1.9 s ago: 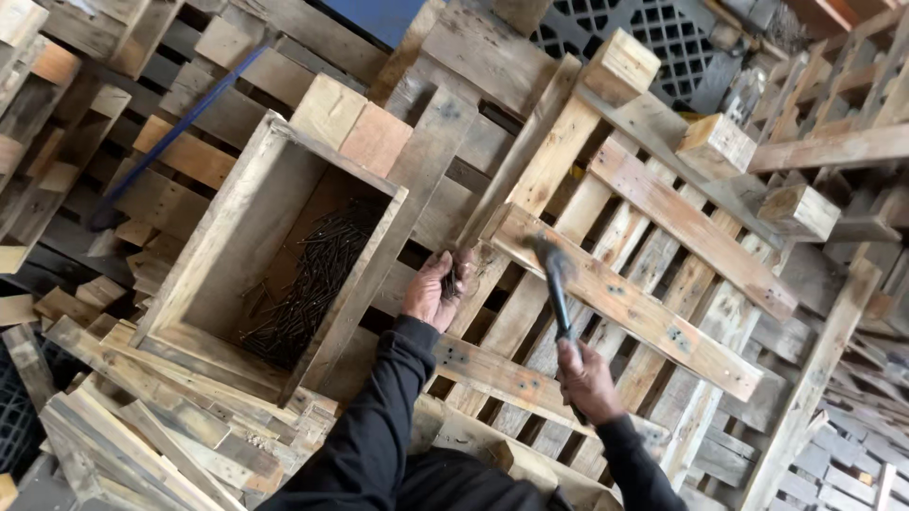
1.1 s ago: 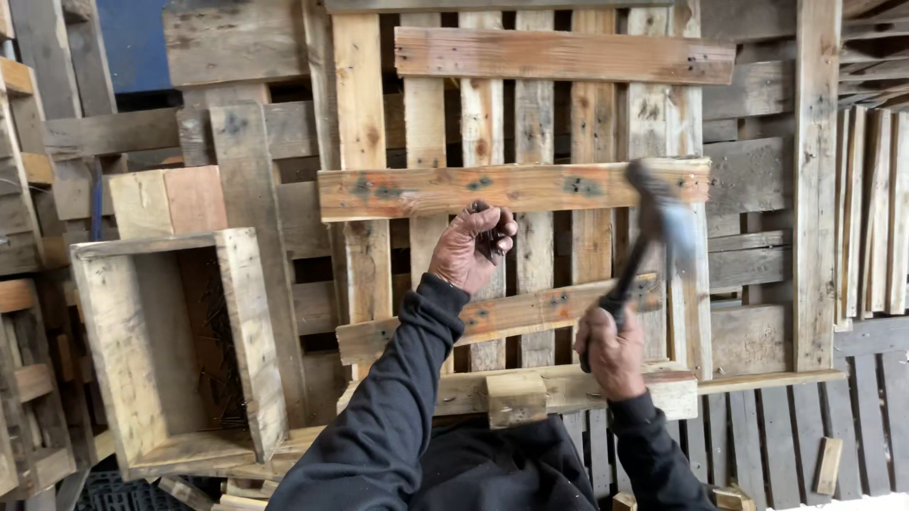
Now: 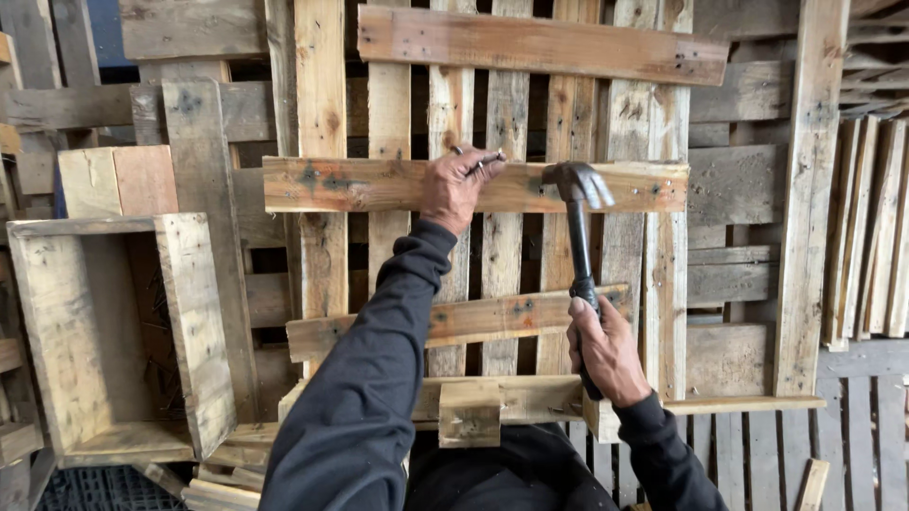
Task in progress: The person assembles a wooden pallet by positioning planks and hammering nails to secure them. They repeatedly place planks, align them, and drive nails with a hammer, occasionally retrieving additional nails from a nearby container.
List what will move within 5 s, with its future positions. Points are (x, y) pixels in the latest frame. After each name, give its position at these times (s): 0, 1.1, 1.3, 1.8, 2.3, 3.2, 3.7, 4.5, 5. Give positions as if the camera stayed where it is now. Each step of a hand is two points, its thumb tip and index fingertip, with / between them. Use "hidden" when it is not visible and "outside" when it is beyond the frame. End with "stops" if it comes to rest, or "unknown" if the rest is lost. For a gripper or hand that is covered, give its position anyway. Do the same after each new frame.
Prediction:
claw hammer with black grip: (579, 255) (863, 351) (561, 252) (562, 243) (543, 251) (533, 245) (602, 198) (627, 243) (591, 250)
handful of nails: (483, 165) (424, 98) (433, 106) (424, 102) (423, 187) (453, 186) (397, 129) (377, 126) (380, 129)
left hand: (504, 164)/(502, 154) (432, 101)/(425, 90) (439, 104)/(434, 105) (433, 99)/(432, 94) (403, 146)/(425, 150) (469, 176)/(469, 174) (399, 114)/(406, 113) (379, 113)/(390, 119) (378, 112)/(394, 119)
right hand: (577, 305)/(572, 315) (753, 340)/(674, 298) (586, 284)/(572, 299) (570, 281)/(565, 298) (545, 302)/(544, 314) (553, 305)/(545, 309) (594, 280)/(592, 287) (602, 289)/(595, 291) (570, 287)/(571, 292)

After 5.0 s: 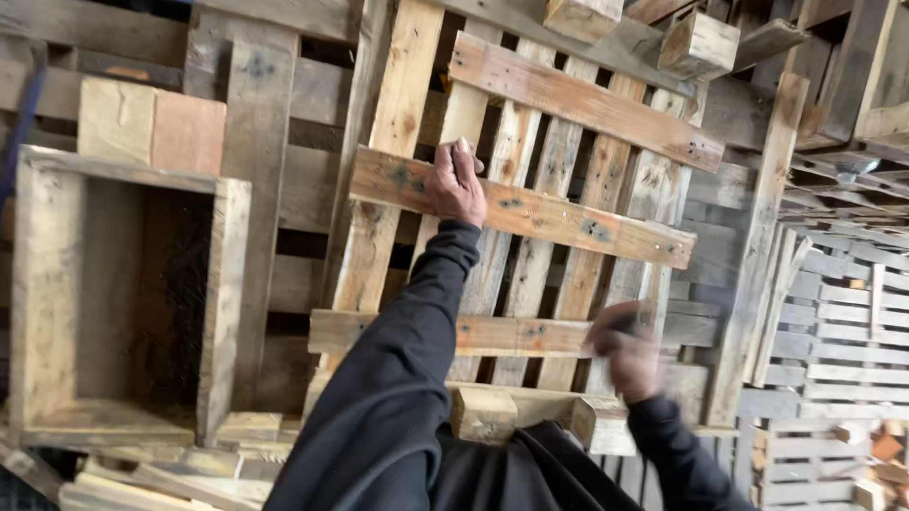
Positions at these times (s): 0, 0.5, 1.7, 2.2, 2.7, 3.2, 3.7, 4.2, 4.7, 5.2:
claw hammer with black grip: (653, 301) (609, 301) (519, 309) stops
handful of nails: (457, 153) (456, 143) hidden hidden hidden hidden hidden hidden (446, 410) hidden
wooden plank with orange and dark stains: (474, 335) (474, 335) (462, 346) (502, 407) (480, 437) (478, 427) (481, 430) (482, 436) (471, 414) (482, 447)
left hand: (464, 140)/(470, 147) (460, 133)/(463, 119) (299, 335)/(288, 325) (263, 400)/(272, 407) (283, 420)/(277, 397) (278, 389)/(279, 380) (274, 392)/(283, 403) (234, 426)/(269, 419) (451, 381)/(468, 379) (456, 396)/(443, 398)
right hand: (615, 325)/(605, 328) (584, 329)/(574, 343) (596, 350)/(613, 344) (675, 427)/(661, 421) (630, 452)/(629, 432) (629, 445)/(618, 429) (630, 444)/(620, 433) (625, 439)/(615, 429) (622, 451)/(615, 442) (612, 466)/(603, 460)

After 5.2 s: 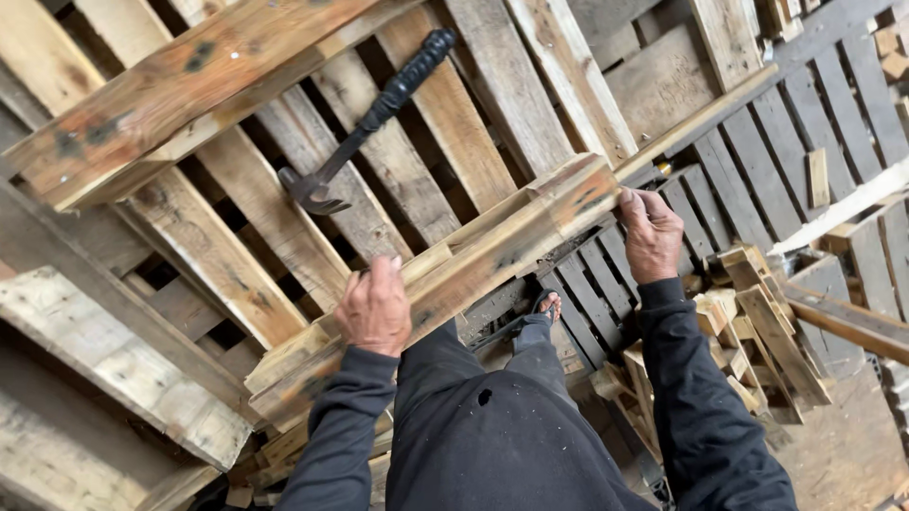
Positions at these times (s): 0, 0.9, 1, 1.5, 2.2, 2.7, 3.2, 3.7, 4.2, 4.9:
claw hammer with black grip: (364, 128) (364, 128) (364, 128) (366, 119) (727, 194) (620, 330) (577, 332) (594, 300) (650, 316) (672, 311)
handful of nails: hidden hidden hidden (365, 266) (488, 260) (587, 182) (575, 186) (583, 153) (565, 182) (580, 199)
wooden plank with orange and dark stains: (447, 287) (447, 279) (427, 291) stops
left hand: (395, 261)/(389, 271) (367, 255)/(361, 247) (345, 248)/(338, 231) (328, 243)/(351, 236) (505, 250)/(504, 241) (596, 179)/(592, 171) (583, 184)/(576, 180) (592, 160)/(590, 148) (585, 187)/(578, 177) (590, 200)/(596, 186)
right hand: (628, 194)/(619, 196) (623, 200)/(617, 197) (631, 192)/(629, 182) (414, 99)/(381, 76) (679, 244)/(678, 245) (598, 374)/(588, 386) (562, 348)/(549, 364) (563, 326)/(556, 335) (616, 361)/(610, 353) (640, 339)/(628, 336)

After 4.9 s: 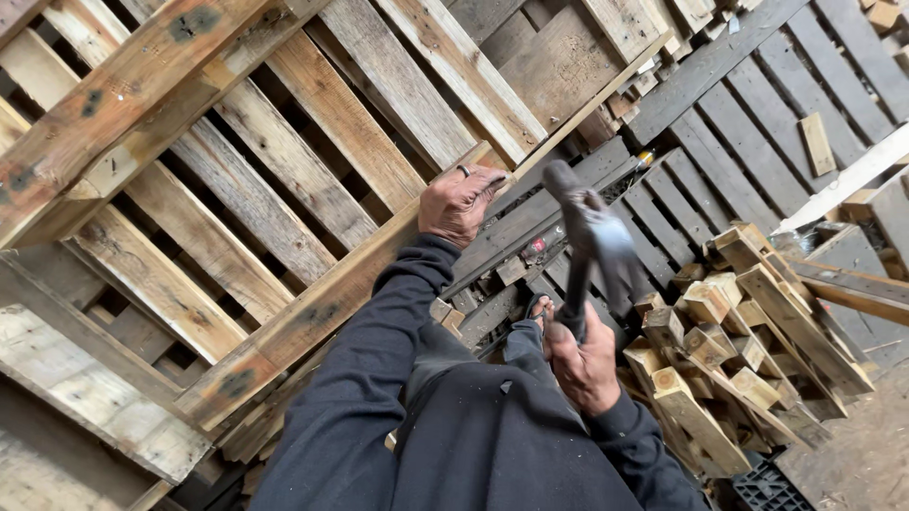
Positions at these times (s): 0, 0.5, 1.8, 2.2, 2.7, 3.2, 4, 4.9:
claw hammer with black grip: (577, 284) (624, 269) outside (643, 223) (578, 243) (546, 247) (542, 255) (609, 236)
handful of nails: (487, 186) (444, 162) (420, 153) (420, 142) (416, 211) (465, 308) (357, 229) (449, 166)
left hand: (497, 185)/(500, 171) (447, 160)/(449, 154) (422, 147)/(429, 150) (396, 127)/(418, 140) (405, 205)/(409, 188) (444, 277)/(463, 288) (384, 232)/(377, 229) (450, 154)/(455, 140)
right hand: (551, 317)/(548, 316) (575, 305)/(574, 299) (862, 296)/(809, 285) (609, 293)/(604, 290) (566, 279)/(563, 294) (544, 269)/(549, 288) (535, 282)/(534, 298) (594, 300)/(576, 298)

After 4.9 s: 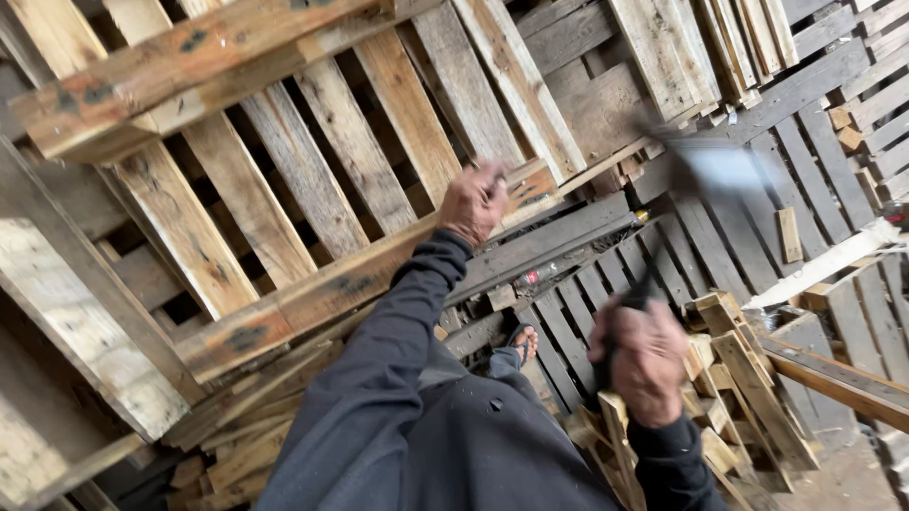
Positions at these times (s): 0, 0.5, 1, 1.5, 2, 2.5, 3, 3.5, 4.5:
claw hammer with black grip: (653, 263) (799, 279) (882, 291) outside (686, 253) (483, 245) (397, 270) (403, 281) (334, 288)
handful of nails: (493, 185) (445, 159) (446, 157) (439, 148) (432, 145) (319, 310) (193, 367) (223, 296) (236, 287)
left hand: (497, 174)/(504, 163) (445, 151)/(446, 142) (443, 150)/(443, 146) (441, 148)/(441, 138) (431, 129)/(436, 134) (293, 295)/(299, 283) (172, 369)/(186, 364) (229, 284)/(231, 280) (244, 277)/(242, 274)
right hand: (629, 318)/(608, 316) (749, 329)/(685, 295) (790, 292)/(722, 298) (897, 296)/(819, 267) (635, 302)/(617, 298) (483, 291)/(487, 298) (412, 306)/(432, 311) (410, 318)/(431, 318) (341, 330)/(358, 319)

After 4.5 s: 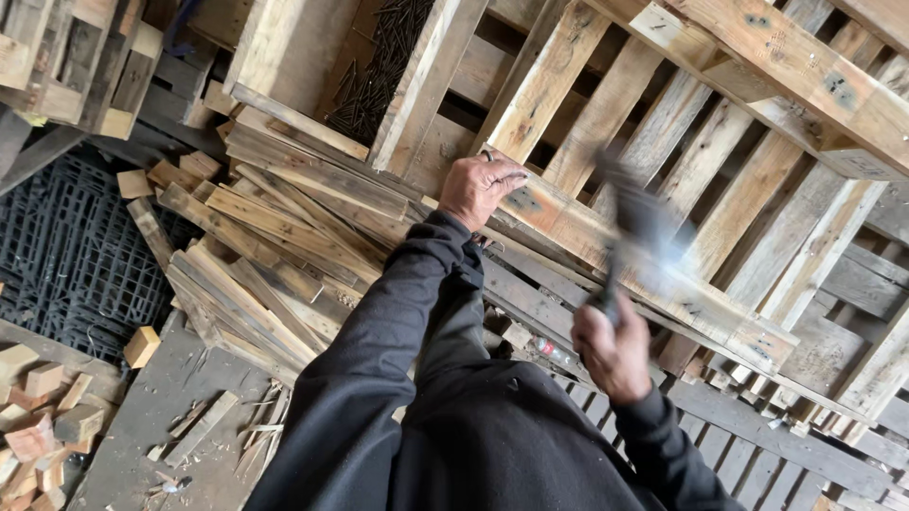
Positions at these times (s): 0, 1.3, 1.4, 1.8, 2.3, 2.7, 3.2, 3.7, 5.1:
claw hammer with black grip: (614, 277) (647, 260) (628, 281) (614, 282) (584, 298) (629, 269) (703, 265) (798, 310) (744, 219)
handful of nails: (506, 176) (473, 160) (470, 165) (471, 163) (471, 163) (472, 163) (469, 161) (458, 149) (458, 145)
left hand: (521, 178)/(519, 175) (495, 150)/(489, 164) (495, 152)/(489, 162) (496, 152)/(489, 163) (492, 150)/(484, 157) (494, 153)/(486, 164) (486, 143)/(482, 148) (466, 134)/(460, 142) (456, 125)/(462, 131)
right hand: (588, 305)/(585, 306) (661, 276)/(632, 306) (650, 285)/(625, 319) (633, 294)/(607, 327) (588, 333)/(579, 352) (632, 294)/(605, 320) (686, 329)/(645, 323) (718, 334)/(670, 312) (664, 281)/(642, 291)

